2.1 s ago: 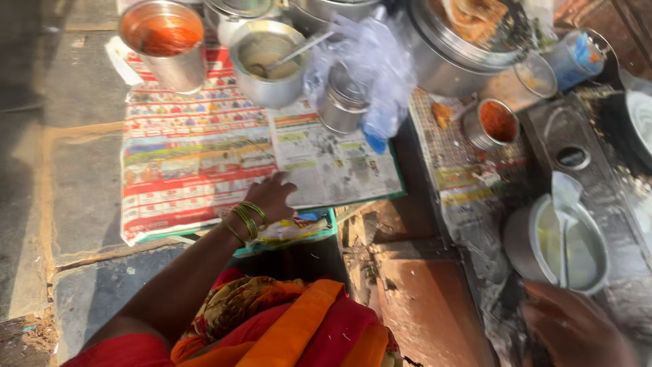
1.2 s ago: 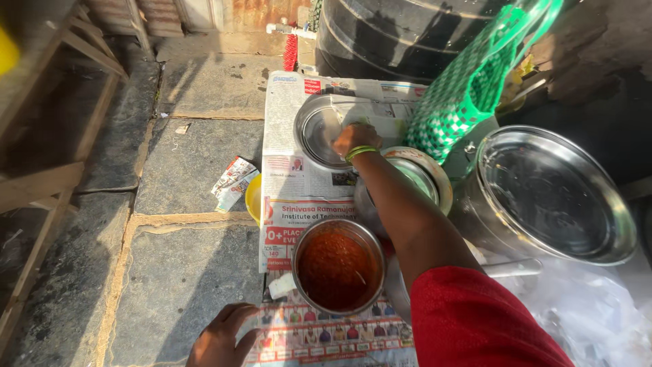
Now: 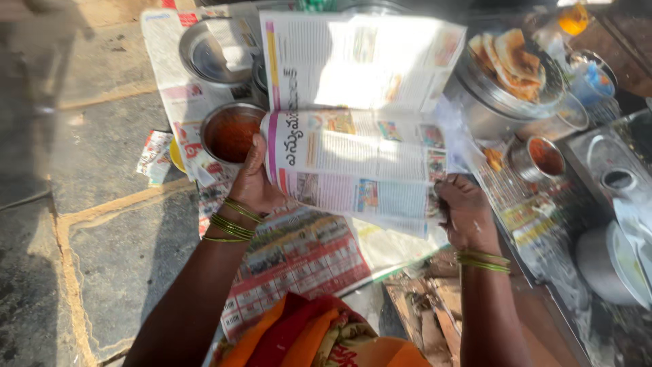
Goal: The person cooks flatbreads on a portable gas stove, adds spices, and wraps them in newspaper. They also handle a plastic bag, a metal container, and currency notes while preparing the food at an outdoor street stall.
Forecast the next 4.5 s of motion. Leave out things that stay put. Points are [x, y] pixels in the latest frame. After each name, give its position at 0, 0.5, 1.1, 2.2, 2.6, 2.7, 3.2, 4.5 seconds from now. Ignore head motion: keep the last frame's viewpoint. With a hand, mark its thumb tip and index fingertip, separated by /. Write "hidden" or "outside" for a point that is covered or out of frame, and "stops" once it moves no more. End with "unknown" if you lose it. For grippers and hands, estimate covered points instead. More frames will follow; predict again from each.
newspaper sheet with purple stripe: [357, 148] [327, 258] [334, 237] [353, 222] [329, 231] [320, 232] [326, 243] [326, 243]
folded newspaper piece: hidden [336, 203] [348, 307] stops
left hand: [261, 147]/[299, 137] [296, 259]/[280, 236] [276, 228]/[278, 208] [358, 247]/[333, 208] [271, 221]/[259, 214] [270, 225]/[254, 206] [338, 240]/[326, 215] [306, 262]/[320, 204]
right hand: [439, 187]/[440, 187] [344, 251]/[361, 221] [371, 238]/[361, 230] [359, 234]/[355, 233] [389, 220]/[381, 219] [353, 236]/[355, 215] [482, 137]/[489, 136] [389, 117]/[400, 83]

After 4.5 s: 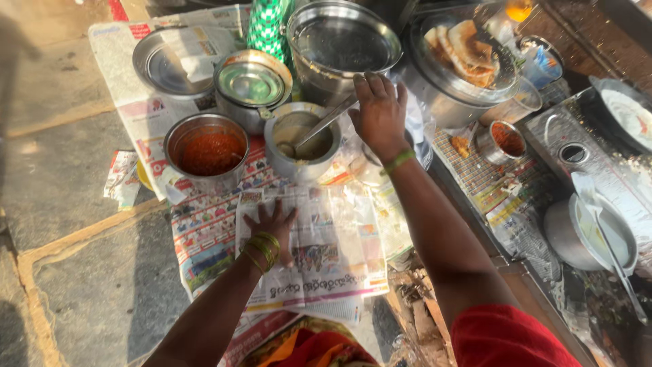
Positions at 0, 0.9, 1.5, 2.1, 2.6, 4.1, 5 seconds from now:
large round steel plate lid: [343, 41] [481, 53] [489, 50] stops
steel serving spoon: hidden [320, 47] [338, 71] [323, 60] [339, 183] [358, 87] hidden
left hand: [287, 268]/[296, 208] [277, 272]/[291, 213] [280, 276]/[297, 218] [281, 277]/[297, 213] [287, 274]/[286, 199] [268, 210]/[245, 199] [302, 256]/[303, 254]
right hand: [352, 114]/[359, 80] [426, 66]/[436, 42] [356, 71]/[354, 55] [347, 73]/[342, 64] [369, 208]/[367, 199] [387, 122]/[384, 111] [335, 162]/[330, 160]

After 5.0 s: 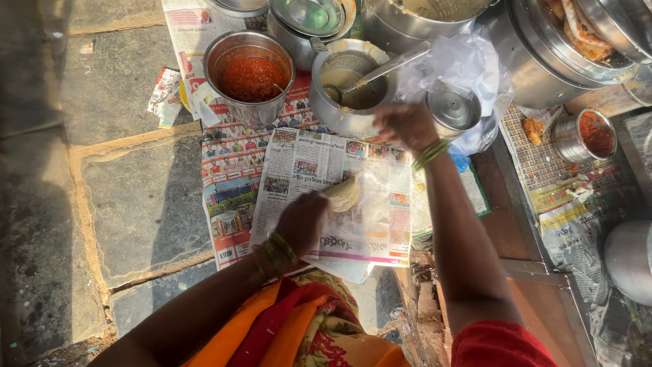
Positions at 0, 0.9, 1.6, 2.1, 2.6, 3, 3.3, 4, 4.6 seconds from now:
small clear plastic wrapping sheet: [351, 202] [335, 195] hidden hidden hidden hidden hidden hidden hidden
left hand: [325, 210]/[327, 208] [360, 237]/[353, 204] [579, 295]/[573, 272] outside outside outside outside [629, 353]/[635, 332] [568, 260]/[578, 209]
right hand: [383, 119]/[377, 116] [364, 245]/[358, 239] outside outside outside outside outside outside [639, 172]/outside

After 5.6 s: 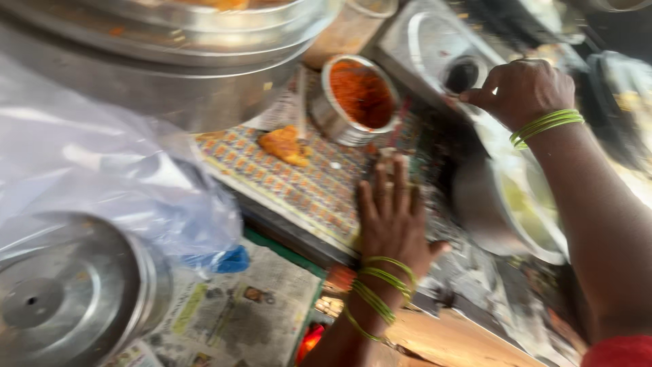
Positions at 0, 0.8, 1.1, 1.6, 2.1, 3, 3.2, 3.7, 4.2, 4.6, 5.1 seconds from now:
crumpled translucent plastic liner: outside outside outside [643, 325] [569, 296] [561, 308] [579, 317] [579, 315] [579, 305] outside outside
left hand: [451, 240]/[411, 172] [409, 231]/[387, 175] [381, 218]/[359, 174] outside/[631, 227] [637, 220]/[611, 211] [651, 262]/[628, 238] outside outside/[633, 216] outside/[636, 252] outside outside
right hand: [470, 98]/[495, 96] [551, 191]/[561, 185] [543, 181]/[549, 172] outside outside outside outside outside outside outside outside

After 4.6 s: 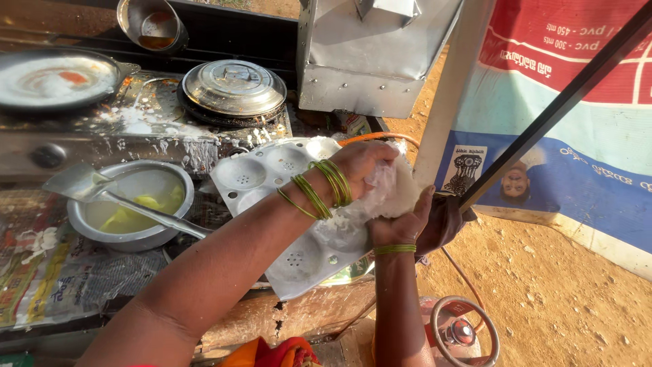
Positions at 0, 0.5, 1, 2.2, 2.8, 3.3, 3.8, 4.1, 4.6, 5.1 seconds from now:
crumpled translucent plastic liner: [367, 194] [361, 163] [357, 131] hidden hidden hidden hidden hidden hidden hidden
white round idli: [399, 192] [393, 194] [378, 200] [385, 214] [261, 215] outside outside outside outside outside
white round idli: [336, 184] [346, 174] [357, 163] [368, 173] [171, 198] outside outside outside outside hidden
left hand: [393, 151]/[390, 157] [396, 83]/[390, 90] [406, 63]/[391, 60] unknown
right hand: [432, 188]/[399, 166] [428, 189]/[397, 169] [416, 193]/[381, 173] [426, 208]/[391, 181] [265, 186]/[191, 182] outside outside outside outside outside

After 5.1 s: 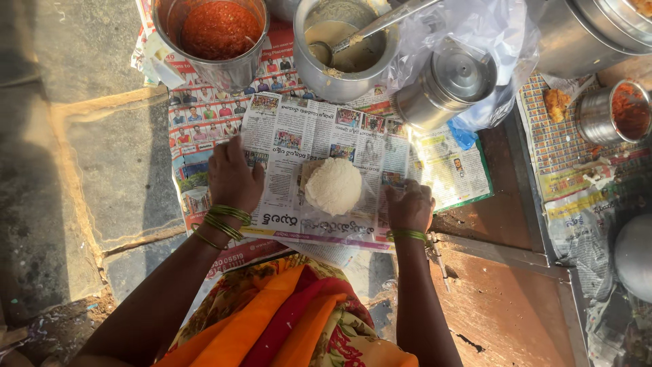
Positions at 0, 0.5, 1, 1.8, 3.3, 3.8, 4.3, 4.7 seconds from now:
newspaper sheet with purple stripe: [321, 171] [325, 174] [331, 173] [499, 204] outside [400, 225] [318, 215] [303, 165]
small clear plastic wrapping sheet: [351, 183] [348, 178] [356, 181] [573, 245] hidden hidden hidden hidden
white round idli: [334, 186] [335, 186] [338, 186] [469, 197] hidden hidden hidden hidden
left hand: [264, 167]/[243, 136] [274, 162]/[257, 148] [276, 158]/[270, 154] [490, 200]/[521, 195] [537, 115]/[567, 124] [373, 187]/[407, 189] [287, 194]/[320, 192] [312, 180]/[305, 138]
right hand: [388, 188]/[406, 182] [381, 186]/[401, 178] [395, 185]/[398, 181] [557, 251]/[543, 225] outside [386, 295]/[392, 225] [321, 224]/[328, 170] [323, 177]/[320, 172]

